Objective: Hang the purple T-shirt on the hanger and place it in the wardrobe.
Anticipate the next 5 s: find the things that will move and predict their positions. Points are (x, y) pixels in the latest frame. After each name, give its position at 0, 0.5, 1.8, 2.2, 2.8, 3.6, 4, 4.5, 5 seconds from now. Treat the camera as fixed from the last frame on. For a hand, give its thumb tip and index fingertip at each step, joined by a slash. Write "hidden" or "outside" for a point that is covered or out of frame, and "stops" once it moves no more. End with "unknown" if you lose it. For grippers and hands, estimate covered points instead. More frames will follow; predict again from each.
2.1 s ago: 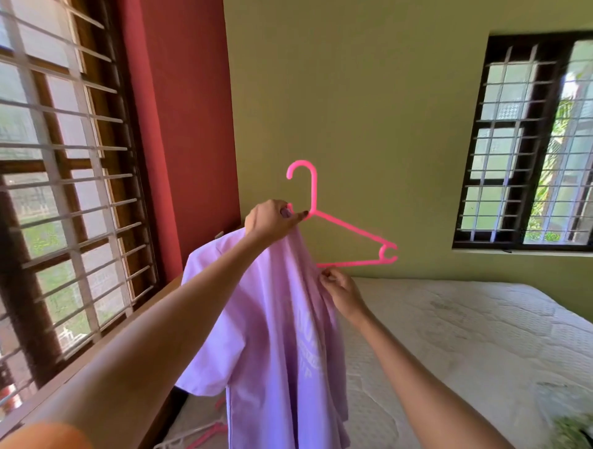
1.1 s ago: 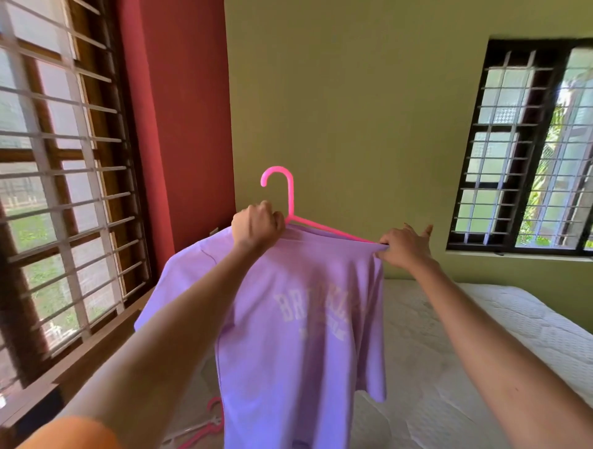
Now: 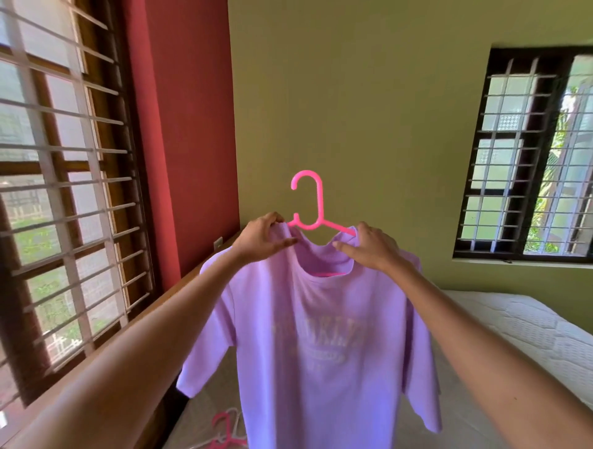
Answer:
purple T-shirt: (317, 338) (307, 352) hidden hidden hidden hidden hidden hidden hidden
pink plastic hanger: (315, 228) (291, 238) hidden hidden hidden hidden hidden hidden hidden
left hand: (295, 237)/(281, 228) (245, 261)/(241, 263) unknown
right hand: (337, 241)/(355, 232) (333, 240)/(327, 237) unknown

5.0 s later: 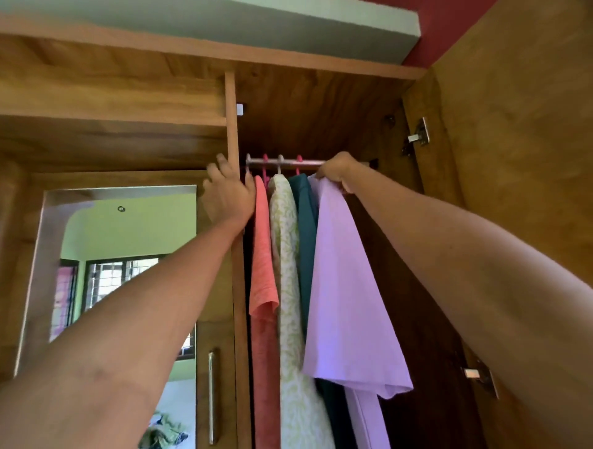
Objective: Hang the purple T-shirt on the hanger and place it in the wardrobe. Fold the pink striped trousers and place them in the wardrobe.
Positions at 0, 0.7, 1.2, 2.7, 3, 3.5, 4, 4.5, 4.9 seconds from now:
left hand: (246, 172)/(220, 161) (481, 389)/(461, 354) outside unknown
right hand: (317, 172)/(322, 172) (561, 414)/(547, 409) unknown

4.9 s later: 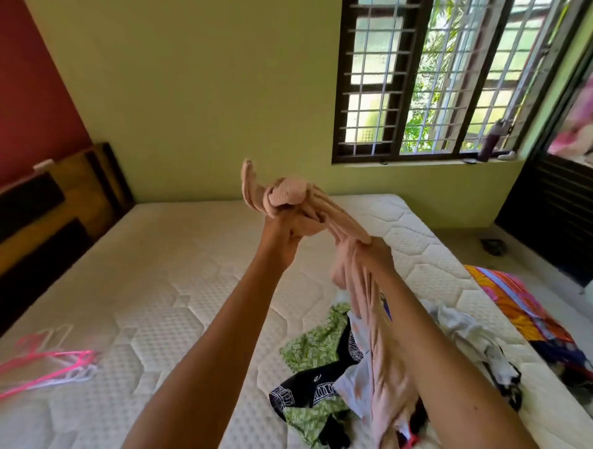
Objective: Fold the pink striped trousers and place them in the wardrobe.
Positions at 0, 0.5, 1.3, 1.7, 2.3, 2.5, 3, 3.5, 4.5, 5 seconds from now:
pink striped trousers: (363, 287) (235, 227) (156, 289) (155, 296) (161, 291) (137, 290) (139, 290) (80, 291) (49, 338) (123, 332)
left hand: (314, 210)/(314, 205) (224, 247)/(211, 228) (140, 191)/(136, 164) (83, 181)/(102, 184) (93, 197)/(85, 201) (68, 190)/(72, 191) (57, 187)/(62, 189) outside outside/(18, 208) (44, 250)/(48, 260)
right hand: (358, 240)/(356, 248) (229, 126)/(226, 132) (131, 147)/(113, 178) (119, 208)/(130, 197) (103, 155)/(110, 163) (131, 161)/(124, 162) (116, 151)/(82, 149) (48, 193)/(41, 132) (69, 251)/(67, 254) (126, 257)/(119, 255)

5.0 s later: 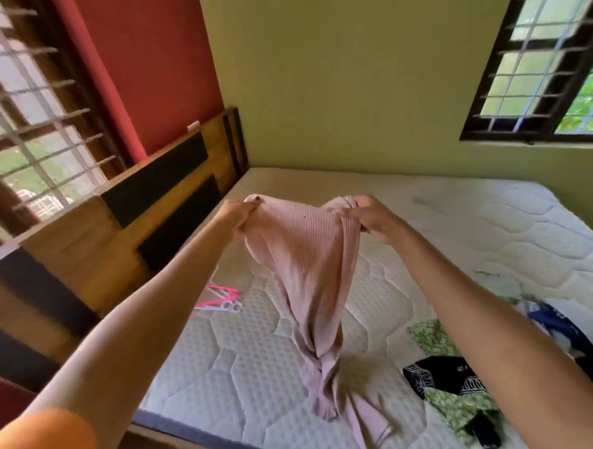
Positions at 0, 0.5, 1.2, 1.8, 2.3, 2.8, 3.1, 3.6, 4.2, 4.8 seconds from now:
pink striped trousers: (313, 282) (285, 250) (268, 233) (305, 231) (312, 176) (305, 280) (303, 305) stops
left hand: (260, 198)/(255, 208) (245, 174)/(242, 177) (228, 153)/(231, 149) (263, 151)/(263, 143) (264, 149)/(267, 144) (261, 322)/(267, 309) (251, 375)/(258, 352) (261, 352)/(258, 350) (267, 344)/(273, 336) (278, 337)/(276, 341)
right hand: (335, 215)/(333, 212) (323, 172)/(318, 170) (319, 149)/(307, 147) (351, 160)/(349, 158) (356, 157)/(349, 153) (331, 334)/(330, 326) (319, 383)/(320, 373) (316, 374)/(320, 372) (295, 366)/(305, 366) (306, 347)/(307, 343)

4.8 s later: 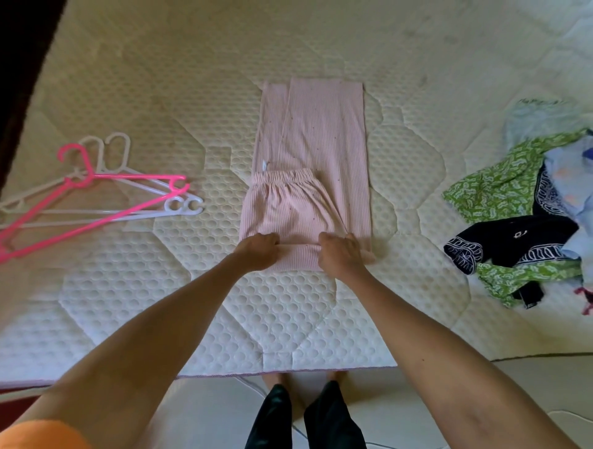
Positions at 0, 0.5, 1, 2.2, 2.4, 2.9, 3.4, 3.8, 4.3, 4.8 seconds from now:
pink striped trousers: (309, 181) (308, 179) (310, 174) (315, 197) (316, 199) (316, 202) (317, 208) (313, 214) (313, 227) (312, 234)
left hand: (278, 241)/(274, 244) (285, 274)/(274, 260) (288, 224)/(283, 224) (296, 251)/(289, 232) (305, 240)/(312, 226) (289, 224)/(283, 231) (303, 256)/(302, 228) (305, 253)/(305, 224) (316, 253)/(295, 226) (314, 260)/(300, 231)
right hand: (325, 247)/(323, 240) (321, 264)/(320, 254) (320, 247)/(322, 234) (325, 249)/(326, 235) (313, 261)/(320, 240) (307, 242)/(321, 231) (325, 255)/(322, 227) (321, 247)/(319, 229) (326, 280)/(329, 239) (320, 267)/(315, 224)

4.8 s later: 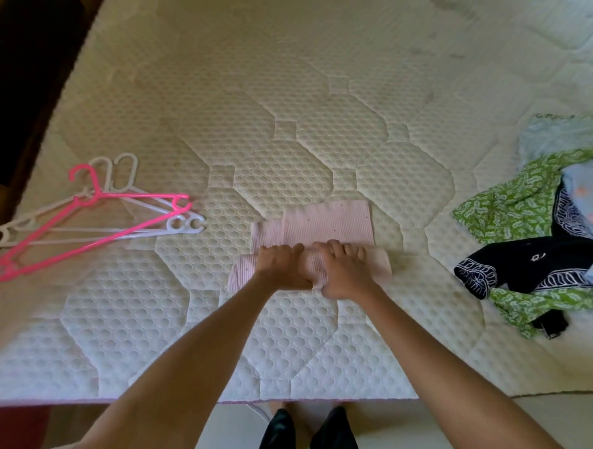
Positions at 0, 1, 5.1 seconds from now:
pink striped trousers: (312, 255) (295, 267) hidden
left hand: (314, 281)/(301, 251) (303, 268)/(282, 243) unknown
right hand: (321, 289)/(316, 244) (307, 285)/(305, 259) unknown

